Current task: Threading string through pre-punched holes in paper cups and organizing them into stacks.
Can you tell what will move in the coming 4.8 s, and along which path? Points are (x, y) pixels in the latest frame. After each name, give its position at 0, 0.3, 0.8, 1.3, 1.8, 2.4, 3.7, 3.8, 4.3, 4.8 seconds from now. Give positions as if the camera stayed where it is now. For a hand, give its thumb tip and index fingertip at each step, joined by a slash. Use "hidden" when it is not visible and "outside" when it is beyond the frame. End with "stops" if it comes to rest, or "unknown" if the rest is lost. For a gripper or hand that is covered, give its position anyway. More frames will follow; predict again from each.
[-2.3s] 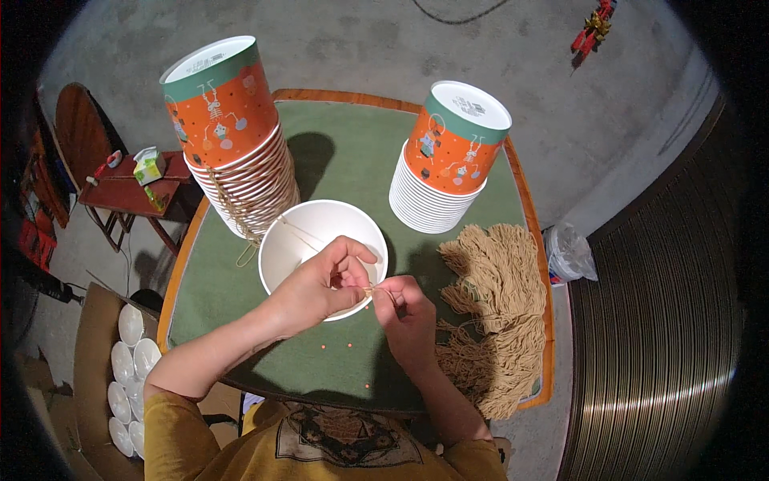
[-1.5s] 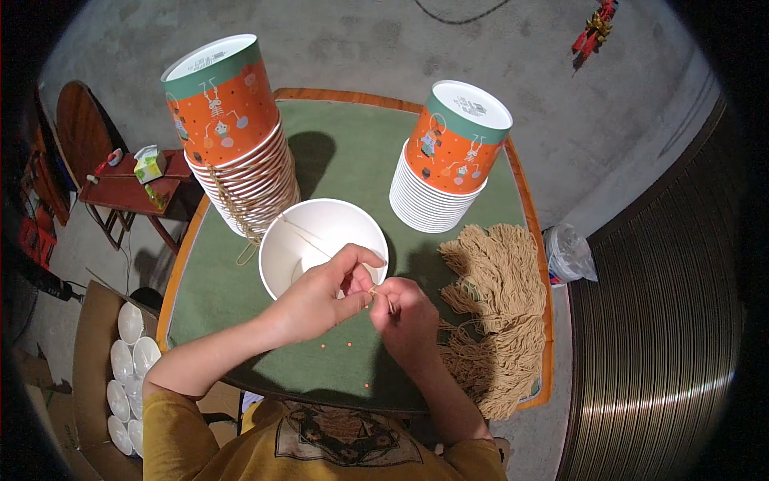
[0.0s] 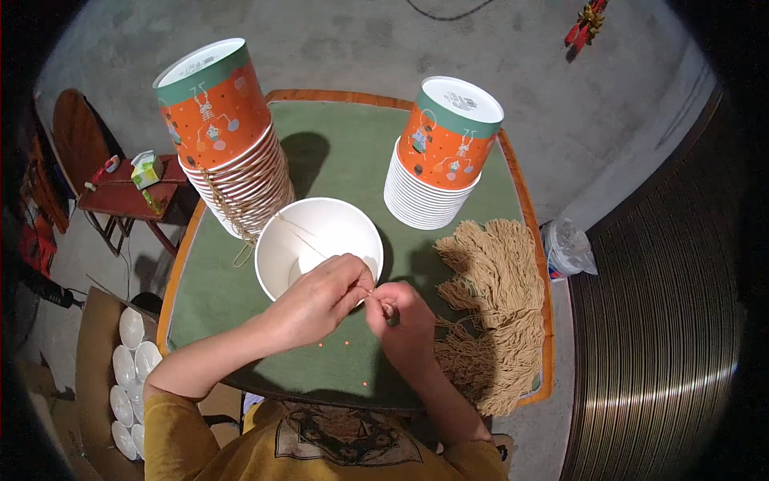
tan piece of string: (368, 295) (370, 297) (373, 297) (376, 300) (380, 297) (375, 295) (361, 300) (358, 295) (336, 287) (334, 286)
left hand: (365, 297)/(363, 287) (359, 296)/(364, 286) (362, 300)/(361, 293) (365, 305)/(367, 295) (367, 300)/(365, 290) (362, 304)/(362, 295) (342, 322)/(343, 305) (334, 320)/(336, 306) (307, 323)/(288, 308) (330, 319)/(338, 321)
right hand: (365, 302)/(379, 292) (376, 306)/(384, 299) (381, 308)/(389, 305) (380, 307)/(387, 302) (381, 317)/(387, 314) (375, 307)/(389, 295) (372, 323)/(381, 317) (365, 334)/(372, 329) (346, 344)/(339, 333) (337, 351)/(330, 339)

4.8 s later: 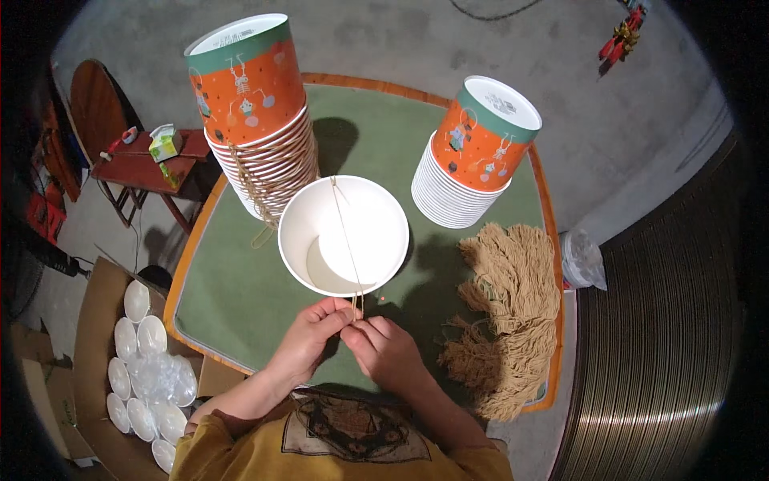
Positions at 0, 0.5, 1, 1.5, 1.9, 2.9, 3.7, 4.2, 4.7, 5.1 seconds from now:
orange and green paper cup: (344, 236) (371, 224) (369, 217) (379, 225) (335, 110) (238, 48) (247, 68) stops
tan piece of string: (356, 277) (368, 282) (407, 258) hidden hidden (290, 87) (296, 107) (303, 125) hidden hidden
left hand: (349, 310)/(357, 313) (334, 274)/(339, 278) (310, 270)/(315, 258) (305, 330)/(297, 210) (264, 202)/(192, 31) (208, 53)/(182, 29) (199, 79)/(212, 42) (169, 122)/(173, 91) (293, 236)/(296, 201) (443, 235)/(452, 191)
right hand: (353, 343)/(347, 330) (346, 353)/(344, 344) (394, 305)/(389, 284) (474, 209)/(468, 210) (427, 49)/(404, 48) (310, 33)/(305, 24) (305, 75)/(298, 66) (337, 182)/(325, 175) (508, 137)/(520, 127) (506, 124)/(514, 120)

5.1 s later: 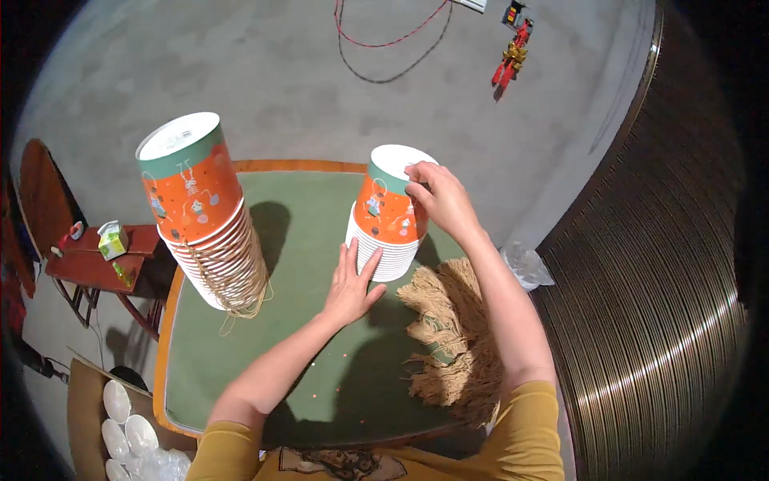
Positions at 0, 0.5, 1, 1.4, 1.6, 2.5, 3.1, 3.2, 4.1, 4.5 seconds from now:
orange and green paper cup: (395, 195) (401, 176) (484, 134) (341, 287) (300, 304) (298, 310) stops
left hand: (382, 289)/(381, 251) (386, 272)/(382, 237) (393, 275)/(375, 226) (318, 346)/(330, 321) (299, 362)/(321, 336) (331, 388)/(349, 371) (365, 380)/(359, 328) (373, 375)/(372, 336) (329, 385)/(340, 391) (314, 384)/(316, 386)
right hand: (412, 185)/(419, 178) (417, 159)/(421, 151) (551, 154)/(553, 149) (457, 310)/(455, 305) (470, 319)/(471, 318) (457, 345)/(457, 340) (407, 344)/(404, 339) (388, 357)/(387, 348) (384, 353)/(386, 345) (397, 351)/(397, 350)

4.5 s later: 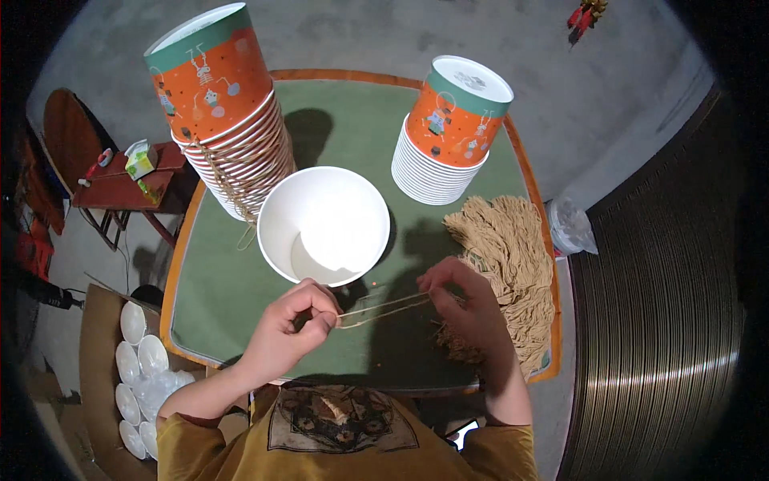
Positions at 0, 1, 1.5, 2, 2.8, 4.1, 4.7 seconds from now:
tan piece of string: (382, 310) (410, 306) (374, 306) (371, 283) (365, 287) (375, 269) (387, 274)
left hand: (329, 317)/(332, 319) (347, 316)/(337, 336) (344, 320)/(330, 320) (326, 284)/(346, 257) (333, 290)/(353, 257) (372, 283)/(383, 246) (375, 270)/(379, 270)
right hand: (434, 290)/(434, 289) (346, 340)/(349, 319) (373, 310)/(385, 304) (369, 291)/(381, 287) (357, 289)/(373, 281) (380, 273)/(383, 278) (400, 269)/(396, 252)

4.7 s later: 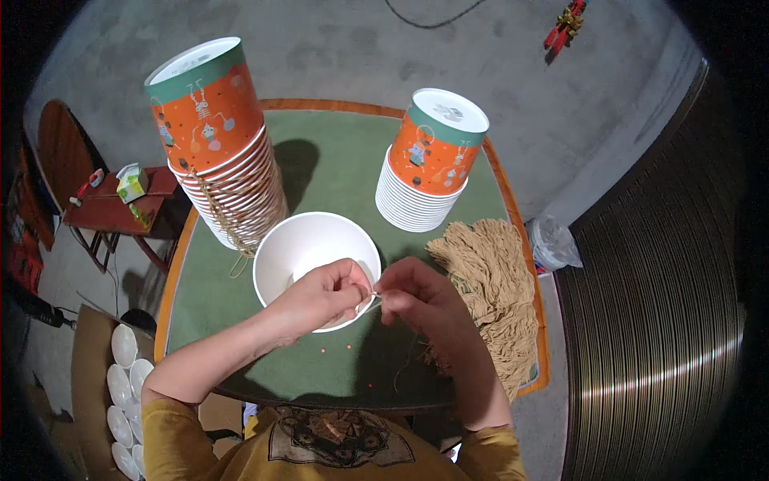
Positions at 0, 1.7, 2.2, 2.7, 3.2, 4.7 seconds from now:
left hand: (363, 296)/(366, 296) (366, 296)/(372, 297) (365, 302)/(377, 284) (359, 299)/(356, 294) (360, 304)/(355, 300) (370, 309)/(372, 286)
right hand: (386, 294)/(382, 279) (369, 309)/(369, 308) (373, 305)/(379, 298) (366, 310)/(376, 306) (368, 313)/(375, 309) (383, 309)/(383, 308)

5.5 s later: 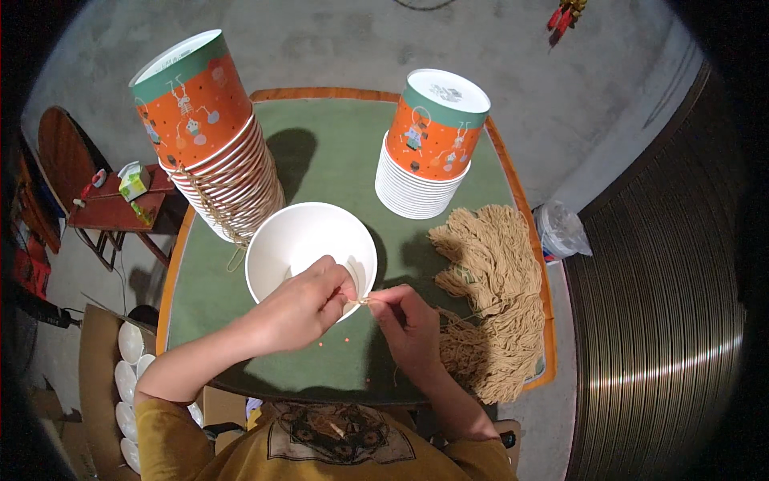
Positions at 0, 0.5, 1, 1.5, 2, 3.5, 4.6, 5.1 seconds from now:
tan piece of string: (364, 302) (368, 304) (371, 310) (364, 304) (370, 311) (369, 314) (364, 315) (358, 323)
left hand: (341, 303)/(344, 297) (350, 303)/(354, 297) (356, 306)/(354, 302) (360, 302)/(356, 294) (355, 307)/(365, 294) (355, 314)/(352, 307) (349, 310)/(342, 302) (325, 326)/(321, 313)
right hand: (375, 303)/(378, 300) (377, 310)/(381, 306) (361, 317)/(373, 299) (363, 316)/(373, 303) (371, 320)/(380, 312) (363, 321)/(377, 306) (374, 328)/(376, 321) (377, 334)/(377, 331)

